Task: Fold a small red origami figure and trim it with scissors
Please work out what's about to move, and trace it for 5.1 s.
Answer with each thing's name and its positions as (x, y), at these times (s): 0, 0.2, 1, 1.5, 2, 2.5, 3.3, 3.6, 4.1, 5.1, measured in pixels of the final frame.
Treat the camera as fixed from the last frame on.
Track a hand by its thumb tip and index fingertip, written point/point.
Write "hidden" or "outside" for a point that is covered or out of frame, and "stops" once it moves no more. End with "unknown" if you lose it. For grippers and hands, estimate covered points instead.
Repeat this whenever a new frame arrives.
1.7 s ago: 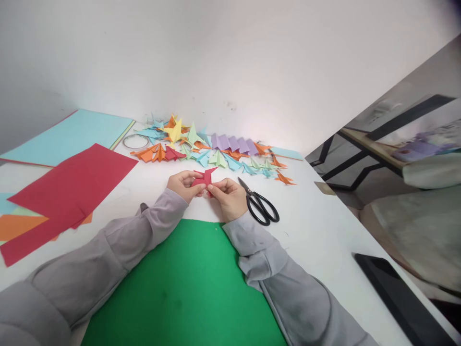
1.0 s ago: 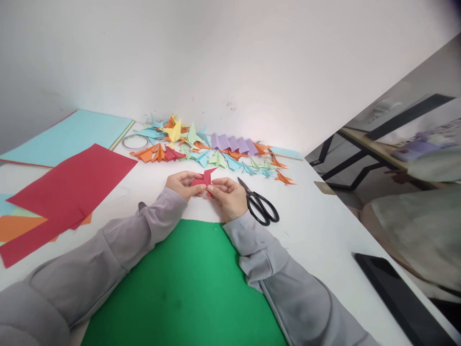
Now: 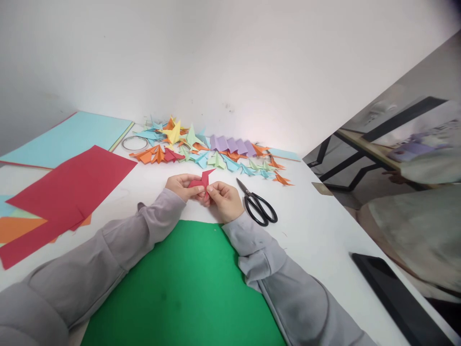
left hand: (208, 189)/(202, 180) (207, 186)/(203, 178) (206, 181)/(201, 171) (208, 182)/(204, 175) (204, 178)/(201, 171) (206, 185)/(188, 164) (202, 193)/(205, 175) (205, 189)/(202, 174) (207, 189)/(200, 175) (208, 186)/(199, 177)
right hand: (206, 186)/(206, 193) (208, 185)/(209, 193) (208, 183)/(208, 194) (208, 182)/(210, 196) (208, 181)/(210, 196) (208, 186)/(213, 176) (204, 189)/(207, 184) (206, 188)/(205, 185) (206, 187)/(203, 184) (205, 187)/(207, 189)

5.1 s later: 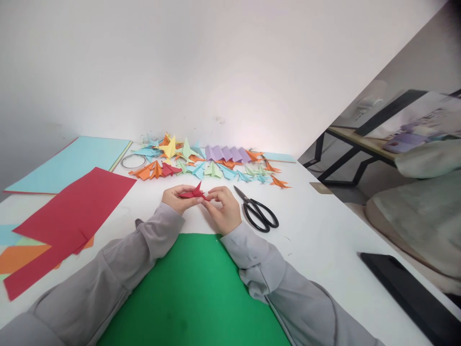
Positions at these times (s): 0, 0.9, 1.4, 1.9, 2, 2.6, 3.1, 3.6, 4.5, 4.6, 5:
right hand: (203, 199)/(206, 201) (200, 202)/(205, 203) (203, 202)/(204, 203) (206, 201)/(206, 209) (208, 198)/(207, 206) (201, 200)/(204, 203) (203, 198)/(204, 208) (203, 199)/(205, 210) (213, 189)/(208, 207) (209, 193)/(207, 207) (199, 203)/(207, 206)

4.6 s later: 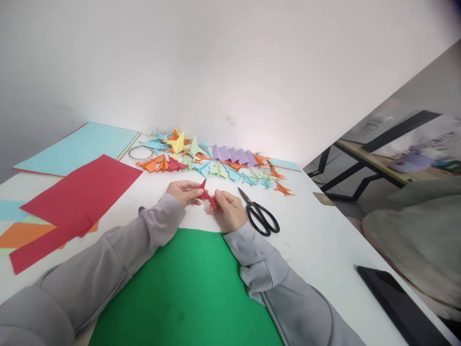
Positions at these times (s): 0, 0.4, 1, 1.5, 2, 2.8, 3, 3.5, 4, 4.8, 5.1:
small red origami figure: (205, 194) (206, 193) (208, 191) (209, 195) (210, 195) (211, 195) (210, 196) (206, 199) (201, 207) (201, 209) (204, 206)
left hand: (207, 191)/(202, 187) (213, 196)/(208, 192) (211, 194)/(204, 186) (210, 198)/(205, 189) (212, 198)/(205, 192) (205, 187)/(203, 186) (203, 183)/(203, 183) (213, 199)/(208, 196) (211, 198)/(211, 200) (211, 197)/(209, 193) (214, 202)/(210, 192)
right hand: (215, 190)/(211, 204) (204, 199)/(211, 203) (208, 196)/(209, 197) (208, 197)/(210, 198) (209, 197)/(212, 201) (210, 194)/(214, 199) (210, 194)/(215, 200) (202, 204)/(206, 206) (200, 209)/(206, 211) stops

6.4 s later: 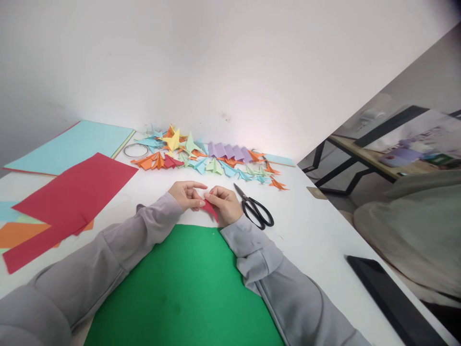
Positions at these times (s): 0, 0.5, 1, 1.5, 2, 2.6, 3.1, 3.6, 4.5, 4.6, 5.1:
small red origami figure: (209, 206) (209, 205) (205, 194) (203, 193) (202, 191) (203, 192) (204, 189) (206, 188) (207, 186) (207, 186) (202, 189)
left hand: (209, 207)/(208, 190) (210, 207)/(208, 189) (204, 195)/(202, 182) (205, 194)/(202, 182) (207, 197)/(203, 186) (207, 199)/(203, 184) (207, 193)/(198, 185) (205, 188)/(197, 181) (202, 186)/(198, 182) (201, 186)/(196, 182) (207, 193)/(198, 187)
right hand: (203, 194)/(212, 201) (209, 188)/(213, 196) (202, 194)/(205, 202) (202, 194)/(207, 203) (202, 194)/(207, 202) (204, 192)/(214, 204) (207, 189)/(214, 201) (209, 186)/(216, 199) (212, 184)/(216, 196) (213, 183)/(214, 195) (208, 187)/(208, 201)

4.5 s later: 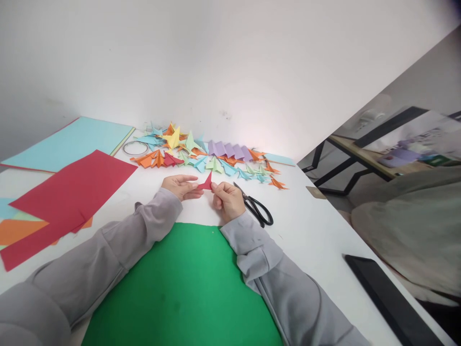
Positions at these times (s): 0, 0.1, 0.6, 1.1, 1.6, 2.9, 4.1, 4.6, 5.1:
left hand: (202, 185)/(198, 180) (201, 185)/(196, 180) (207, 192)/(198, 186) (206, 192)/(199, 179) (204, 194)/(199, 187) (207, 194)/(201, 192) (207, 192)/(202, 187) stops
right hand: (213, 182)/(216, 195) (213, 181)/(214, 194) (209, 185)/(208, 199) (205, 191)/(207, 186) (203, 193)/(204, 181) (203, 194)/(205, 191) (206, 192)/(206, 187) stops

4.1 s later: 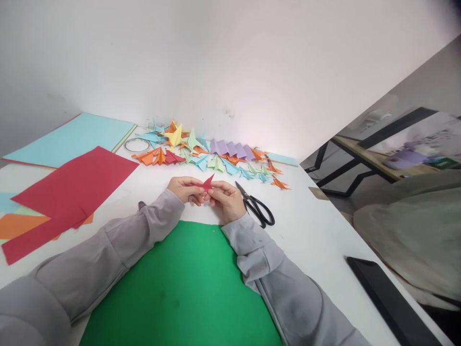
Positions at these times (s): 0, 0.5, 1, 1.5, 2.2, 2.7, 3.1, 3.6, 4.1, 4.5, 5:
right hand: (208, 190)/(208, 185) (207, 191)/(209, 188) (208, 190)/(208, 187) (210, 192)/(211, 189) (212, 193)/(210, 189) (215, 185)/(213, 188) (209, 188)/(212, 187) (207, 190)/(210, 187) (205, 190)/(207, 183) (205, 192)/(208, 195) (206, 192)/(213, 195)

